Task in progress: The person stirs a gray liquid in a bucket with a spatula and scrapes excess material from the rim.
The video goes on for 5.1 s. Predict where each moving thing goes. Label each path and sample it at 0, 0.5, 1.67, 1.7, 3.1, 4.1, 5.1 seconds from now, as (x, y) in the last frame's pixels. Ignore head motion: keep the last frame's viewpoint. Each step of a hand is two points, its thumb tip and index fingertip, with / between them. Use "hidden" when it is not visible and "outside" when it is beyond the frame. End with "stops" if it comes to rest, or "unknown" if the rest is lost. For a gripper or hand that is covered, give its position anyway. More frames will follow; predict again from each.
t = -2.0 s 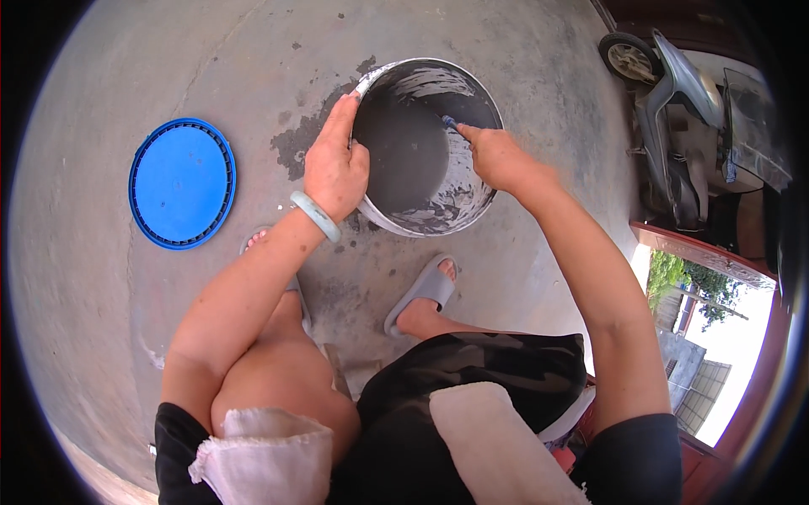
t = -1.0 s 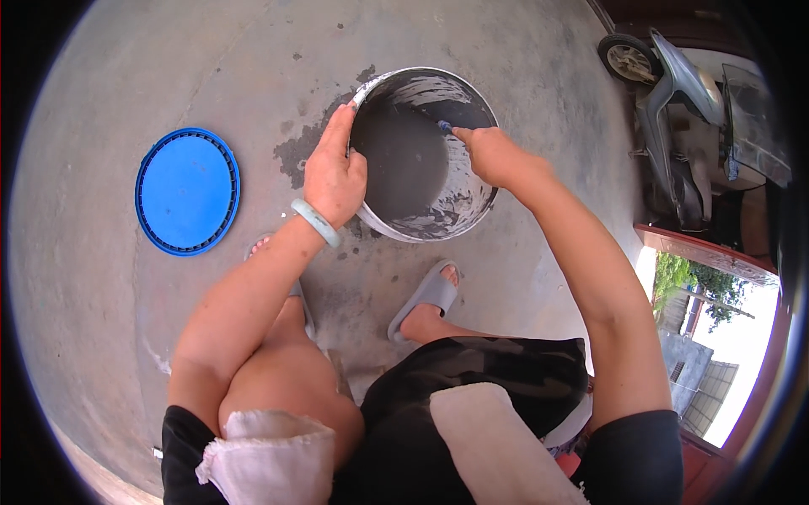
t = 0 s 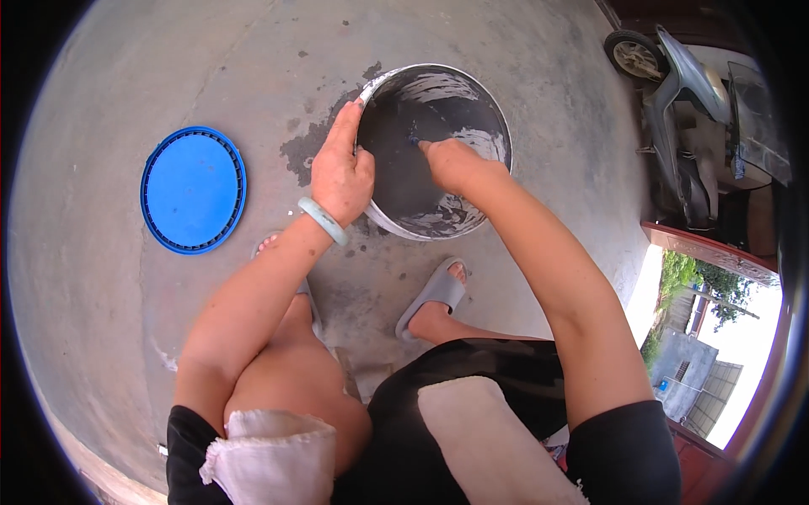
metal-handled spatula: (415, 139) (445, 134) (434, 135) (437, 132) (456, 120) (501, 128) (514, 145)
right hand: (448, 164)/(431, 150) (483, 180)/(470, 143) (480, 165)/(463, 150) (483, 165)/(466, 149) (493, 148)/(481, 134) (538, 166)/(524, 150) (544, 193)/(533, 172)

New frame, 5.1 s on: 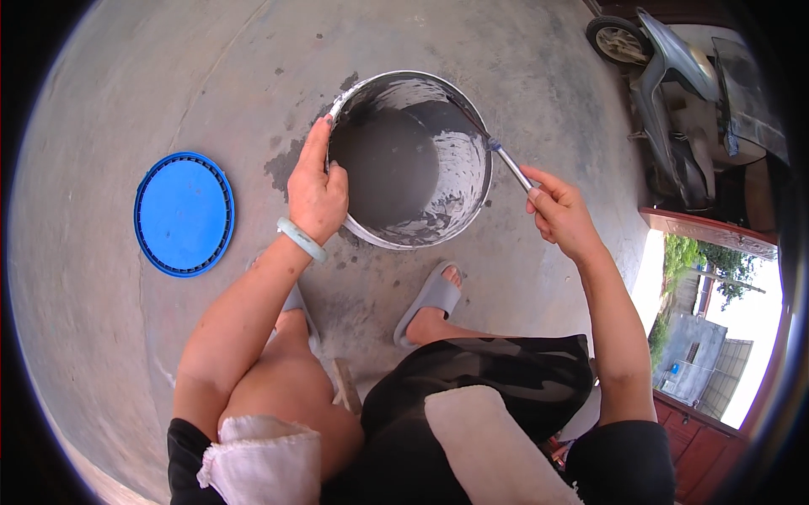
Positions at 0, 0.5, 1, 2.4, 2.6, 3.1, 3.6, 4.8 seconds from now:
metal-handled spatula: (494, 145) (491, 150) (474, 132) (482, 131) (479, 125) (443, 104) (484, 127) (492, 137)
left hand: (329, 164)/(328, 118) (324, 169)/(324, 119) (317, 172)/(321, 122) (315, 173)/(314, 123) (315, 174)/(317, 123) (314, 171)/(312, 122) stops
right hand: (528, 192)/(517, 170) (522, 198)/(511, 177) (513, 179)/(501, 158) (513, 175)/(501, 153) (514, 164)/(502, 144) (497, 130)/(479, 114) (519, 167)/(507, 147) (534, 186)/(518, 164)

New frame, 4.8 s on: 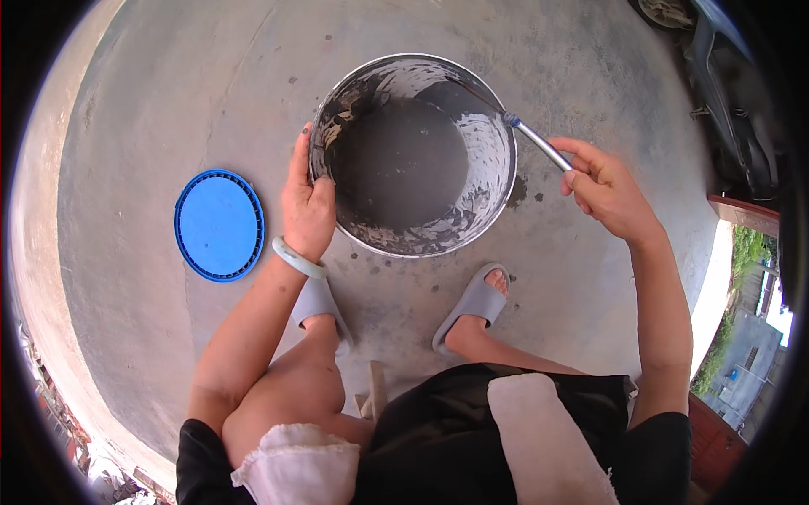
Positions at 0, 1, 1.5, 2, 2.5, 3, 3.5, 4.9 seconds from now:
white bucket with gray residue: (413, 155) (413, 156) (413, 156) (422, 152) (419, 154) (419, 154) (408, 189) (411, 221)
metal-handled spatula: (513, 121) (515, 145) (495, 129) (497, 128) (528, 168) (511, 144) (539, 197) (519, 238)
left hand: (323, 178)/(309, 127) (343, 181)/(335, 120) (340, 179)/(330, 121) (341, 174)/(329, 118) (340, 174)/(326, 118) (341, 178)/(324, 123) (372, 279)/(342, 226) (333, 205)/(330, 161)
right hand: (570, 179)/(550, 151) (543, 208)/(540, 175) (528, 176)/(520, 148) (541, 181)/(532, 151) (544, 235)/(547, 199) (534, 212)/(531, 177) (563, 275)/(560, 234) (532, 296)/(532, 266)

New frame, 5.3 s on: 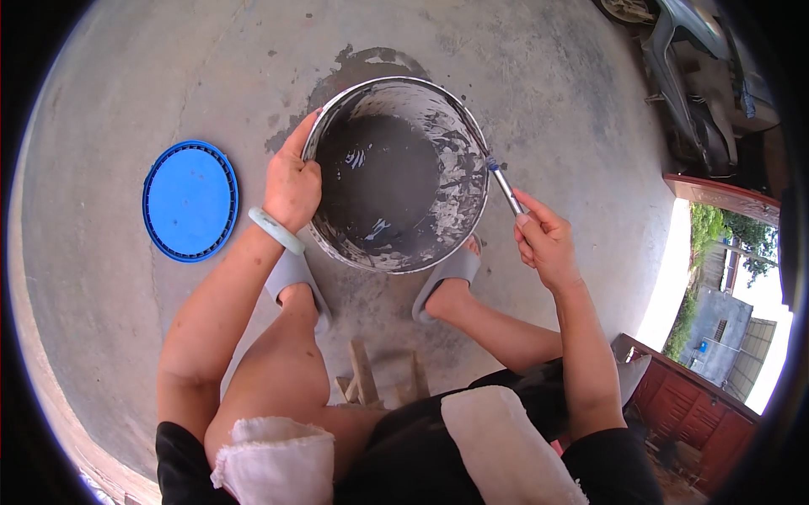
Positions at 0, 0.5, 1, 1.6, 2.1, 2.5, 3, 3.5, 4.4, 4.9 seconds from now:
metal-handled spatula: (494, 167) (497, 173) (491, 165) (485, 155) (491, 133) (485, 128) (476, 131) (476, 131) (479, 113) (490, 133)
left hand: (309, 164)/(324, 114) (307, 161)/(315, 113) (305, 163)/(319, 113) (302, 161)/(310, 112) (301, 167)/(307, 116) (300, 166)/(307, 114) (296, 168)/(304, 115) (297, 166)/(300, 117) (301, 171)/(302, 120) (350, 244)/(346, 219)
right hand: (515, 212)/(507, 188) (513, 234)/(511, 204) (507, 219)/(504, 193) (510, 208)/(504, 183) (528, 176)/(515, 154) (526, 166)/(510, 146) (516, 177)/(500, 156) (514, 172)/(499, 152) (526, 151)/(508, 129) (530, 178)/(513, 157)

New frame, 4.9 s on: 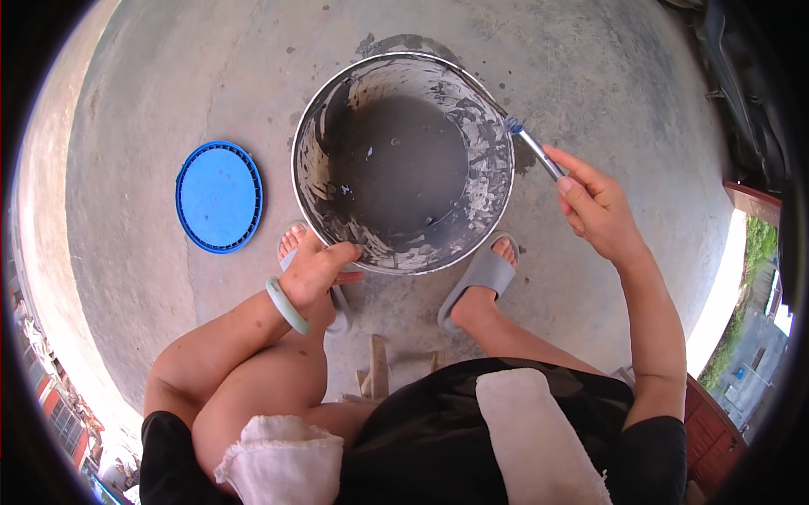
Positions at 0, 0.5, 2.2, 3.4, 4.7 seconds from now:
metal-handled spatula: (514, 126) (449, 112) (363, 236) (344, 257) (336, 247)
left hand: (356, 251)/(359, 222) (353, 250)/(361, 222) (331, 234)/(304, 171) (311, 227)/(299, 164) (316, 235)/(302, 166)
right hand: (563, 182)/(544, 155) (515, 149)/(489, 128) (420, 281)/(398, 271) (383, 306)/(364, 272) (382, 305)/(357, 274)

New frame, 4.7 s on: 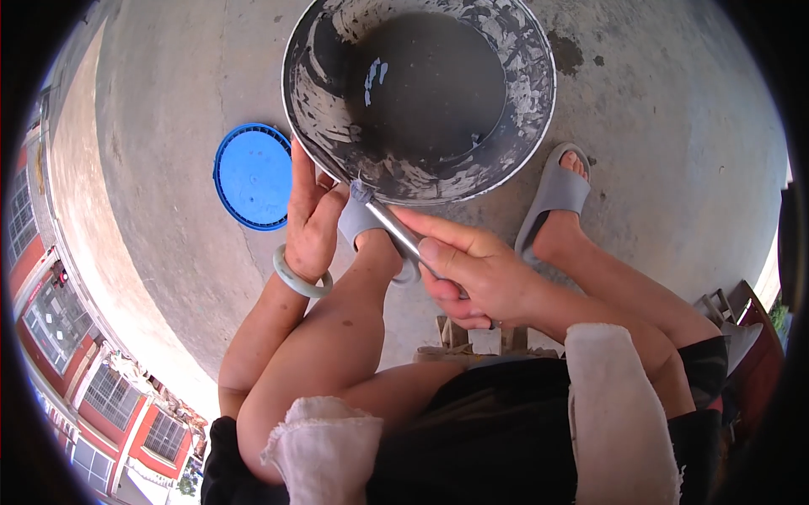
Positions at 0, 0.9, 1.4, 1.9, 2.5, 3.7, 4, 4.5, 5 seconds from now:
metal-handled spatula: (363, 193) (375, 202) (369, 195) (368, 196) (345, 182) (358, 196) (351, 182) (352, 180) (356, 170)
right hand: (428, 251)/(398, 218) (429, 261)/(402, 223) (421, 245)/(398, 203) (417, 243)/(394, 202) (397, 235)/(372, 204) (401, 247)/(383, 200) (395, 245)/(377, 201) (394, 232)/(376, 190) (411, 217)/(380, 191)

